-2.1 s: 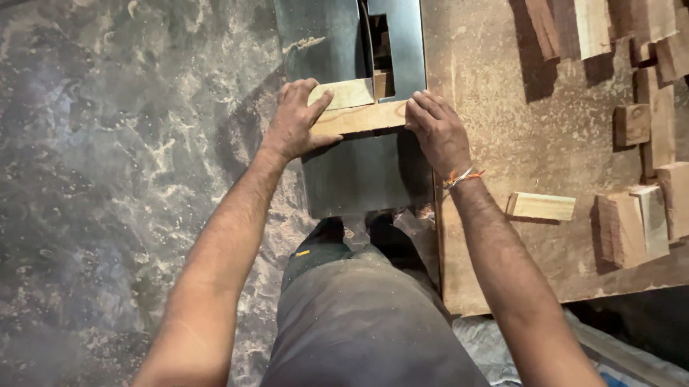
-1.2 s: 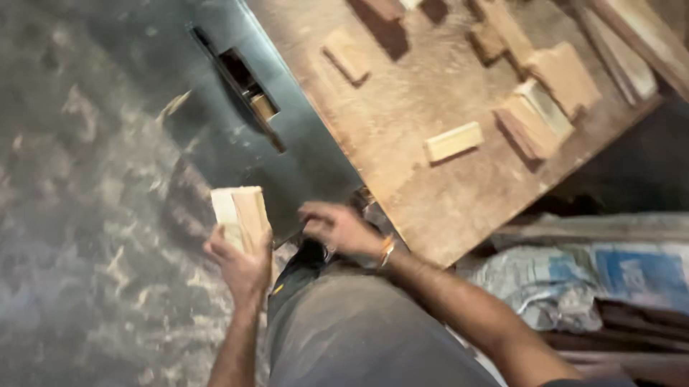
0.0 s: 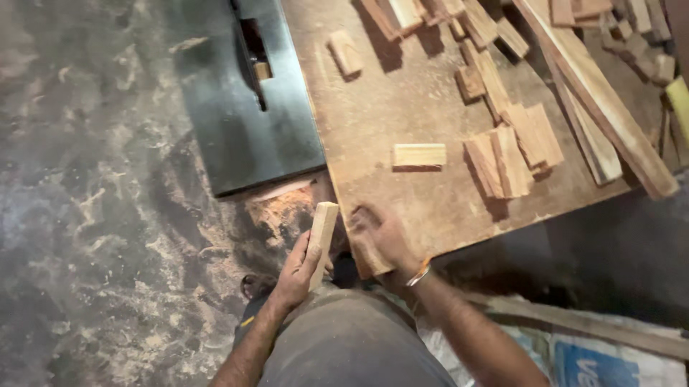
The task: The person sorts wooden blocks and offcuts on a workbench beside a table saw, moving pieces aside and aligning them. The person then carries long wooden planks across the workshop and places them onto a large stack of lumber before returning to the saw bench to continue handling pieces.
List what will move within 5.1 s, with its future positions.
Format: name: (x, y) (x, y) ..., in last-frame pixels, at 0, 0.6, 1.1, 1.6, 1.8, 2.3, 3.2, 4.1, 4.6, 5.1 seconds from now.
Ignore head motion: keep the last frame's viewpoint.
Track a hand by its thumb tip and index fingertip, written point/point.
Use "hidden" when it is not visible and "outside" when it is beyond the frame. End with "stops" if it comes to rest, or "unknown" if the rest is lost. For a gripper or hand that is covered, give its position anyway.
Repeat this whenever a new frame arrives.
pale short wooden block: (321, 239) (147, 271) (13, 148) outside outside outside outside outside outside outside
left hand: (317, 247)/(323, 230) (134, 293)/(142, 281) outside/(19, 155) outside outside outside outside outside outside outside
right hand: (358, 223)/(359, 206) (174, 295)/(159, 283) (28, 154)/(34, 162) outside outside outside outside outside outside outside

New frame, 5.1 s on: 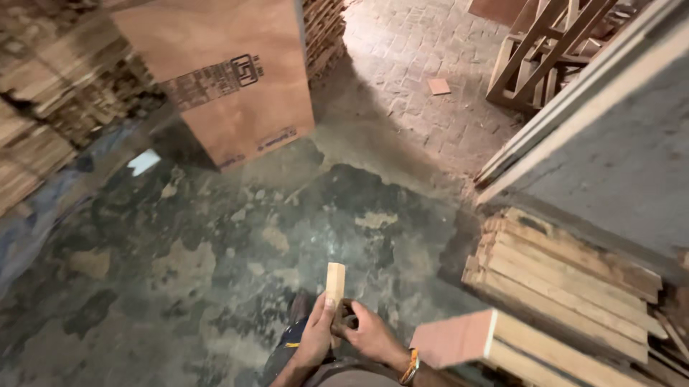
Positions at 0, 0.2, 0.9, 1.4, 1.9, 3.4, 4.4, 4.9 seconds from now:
pale short wooden block: (335, 292) (356, 215) (415, 40) outside outside outside outside outside
left hand: (330, 302)/(340, 294) (352, 223)/(360, 220) (411, 44)/(416, 47) outside outside outside outside outside
right hand: (335, 325)/(340, 306) (355, 235)/(357, 227) (419, 41)/(420, 41) outside outside outside outside outside

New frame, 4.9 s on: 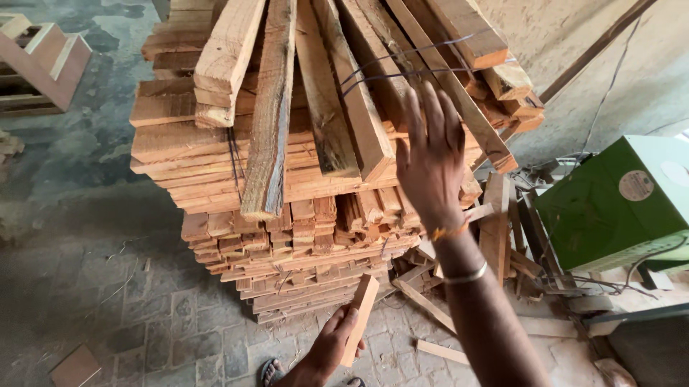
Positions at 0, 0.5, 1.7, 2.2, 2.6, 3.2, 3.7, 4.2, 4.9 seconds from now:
pale short wooden block: (358, 319) (349, 311) (493, 332) (382, 302) (277, 273) (270, 277) (301, 262) (352, 248) (328, 280)
long pale wooden plank: (379, 65) (380, 52) (470, 313) (325, 197) (246, 186) (231, 177) (293, 176) (372, 201) (340, 257)
long plank with dark bark edge: (404, 54) (404, 54) (404, 54) (404, 54) (404, 54) (388, 60) (412, 78) (481, 237) (483, 259)
left hand: (353, 312)/(363, 312) (343, 304)/(354, 303) (525, 386)/(520, 340) (443, 344)/(410, 271) (346, 288)/(321, 257) (334, 291)/(310, 261) (358, 282)/(330, 253) (403, 289)/(379, 253) (364, 319)/(357, 281)
right hand: (400, 134)/(414, 94) (399, 92)/(429, 67) (505, 379)/(511, 363) (462, 382)/(445, 354) (445, 201)/(451, 192) (412, 115)/(432, 84) (433, 117)/(455, 114) (547, 309)/(478, 308) outside

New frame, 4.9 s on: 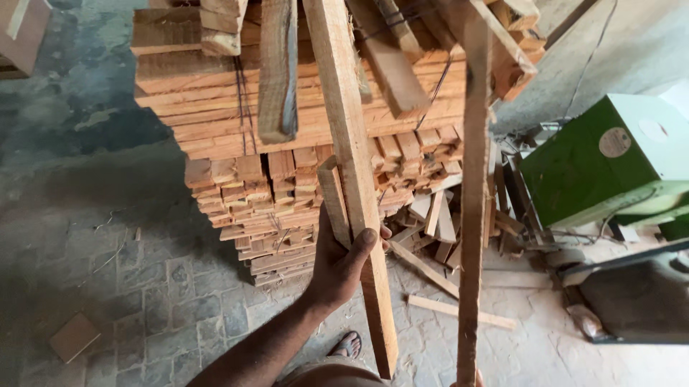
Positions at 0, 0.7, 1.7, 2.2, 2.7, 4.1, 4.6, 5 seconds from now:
pale short wooden block: (335, 201) (93, 303) outside outside outside outside outside outside
long pale wooden plank: (350, 167) (118, 262) outside outside outside outside outside outside
long plank with dark bark edge: (474, 193) (159, 234) outside outside outside outside outside outside
left hand: (370, 231)/(361, 203) (134, 321)/(130, 284) outside outside outside outside outside outside
right hand: (442, 362)/(460, 331) outside/(268, 353) outside outside outside outside outside outside

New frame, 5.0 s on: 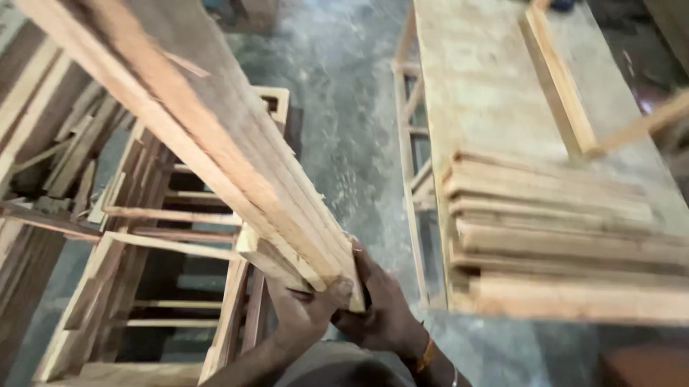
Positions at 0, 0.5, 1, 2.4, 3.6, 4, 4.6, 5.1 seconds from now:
pale short wooden block: (272, 263) (294, 106) outside outside outside outside outside outside
long pale wooden plank: (178, 145) outside outside outside outside outside outside outside
long plank with dark bark edge: (226, 134) outside outside outside outside outside outside outside
left hand: (341, 285)/(310, 242) (326, 99)/(323, 97) outside outside outside outside outside outside
right hand: (333, 310)/(351, 239) (355, 99)/(358, 47) outside outside outside outside outside outside

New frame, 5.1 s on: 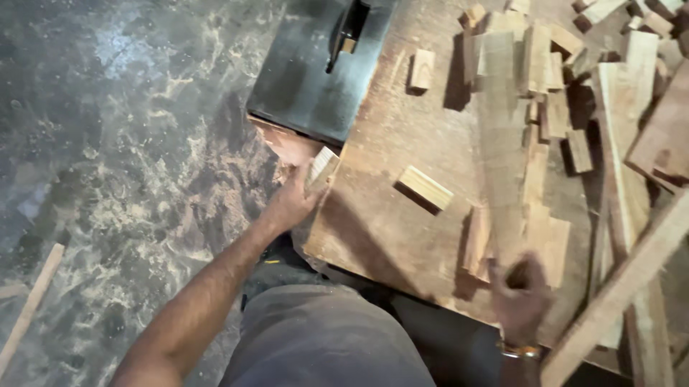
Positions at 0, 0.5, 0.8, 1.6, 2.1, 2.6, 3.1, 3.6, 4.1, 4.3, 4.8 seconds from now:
pale short wooden block: (320, 172) (346, 164) (366, 170) (332, 136) (332, 136) (332, 136) (332, 136) (332, 136) (340, 152) (356, 142) (419, 167)
long plank with dark bark edge: (504, 156) (354, 138) (357, 146) (204, 51) (221, 44) (227, 38) (234, 27) (226, 14) (224, 67) (270, 36) (239, 66)
left hand: (325, 187)/(311, 159) (340, 176)/(351, 151) (354, 177)/(364, 161) (244, 87)/(257, 62) (246, 72)/(263, 51) (254, 65)/(269, 43) (259, 55)/(273, 33) (256, 45)/(268, 25) (238, 81)/(245, 57) (243, 59)/(243, 35) (233, 64)/(257, 70)
right hand: (491, 265)/(518, 255) (355, 222)/(382, 208) (348, 229)/(376, 215) (265, 85)/(282, 56) (274, 82)/(290, 58) (273, 65)/(292, 46) (276, 50)/(294, 32) (265, 35)/(264, 18) (337, 158)/(368, 174) (346, 155)/(377, 160) (409, 189)/(431, 181)

